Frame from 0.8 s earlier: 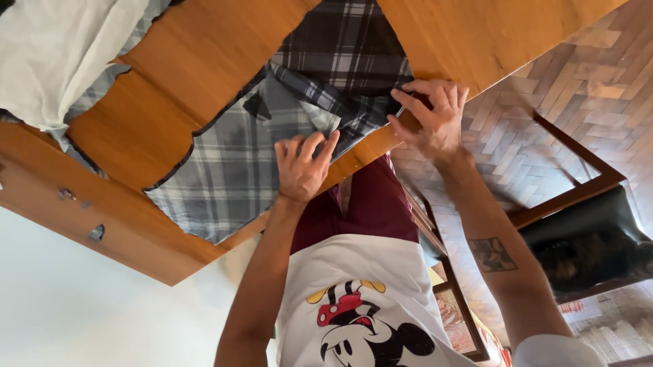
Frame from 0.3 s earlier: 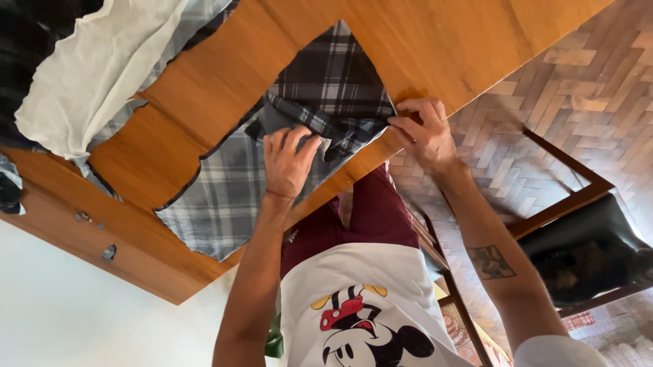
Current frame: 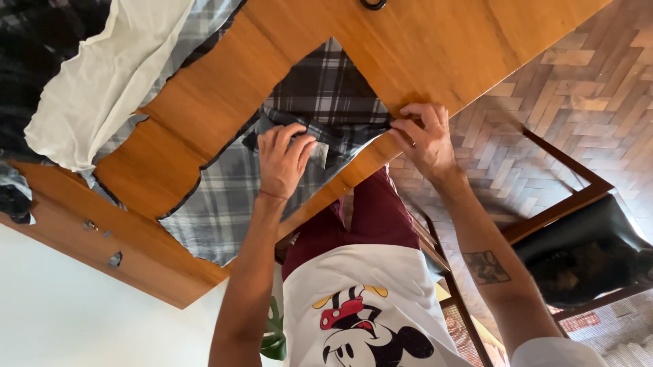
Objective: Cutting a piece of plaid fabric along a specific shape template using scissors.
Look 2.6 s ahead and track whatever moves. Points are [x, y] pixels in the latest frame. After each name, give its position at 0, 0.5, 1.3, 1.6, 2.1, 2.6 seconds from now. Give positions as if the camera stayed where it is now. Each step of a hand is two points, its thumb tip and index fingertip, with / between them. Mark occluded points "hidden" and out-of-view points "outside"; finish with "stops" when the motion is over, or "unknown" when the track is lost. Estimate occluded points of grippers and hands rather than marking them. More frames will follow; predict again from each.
grey plaid fabric piece: [281, 163] [278, 165] [286, 155] [290, 152] [282, 159] [282, 159]
left hand: [315, 144]/[311, 138] [319, 147]/[317, 144] [316, 45]/[310, 42] [322, 34]/[318, 29] [233, 152]/[231, 147] [264, 154]/[239, 148]
right hand: [394, 133]/[396, 125] [396, 132]/[398, 123] [395, 130]/[403, 124] [397, 124]/[404, 115] [320, 206]/[319, 198] [319, 208]/[313, 197]

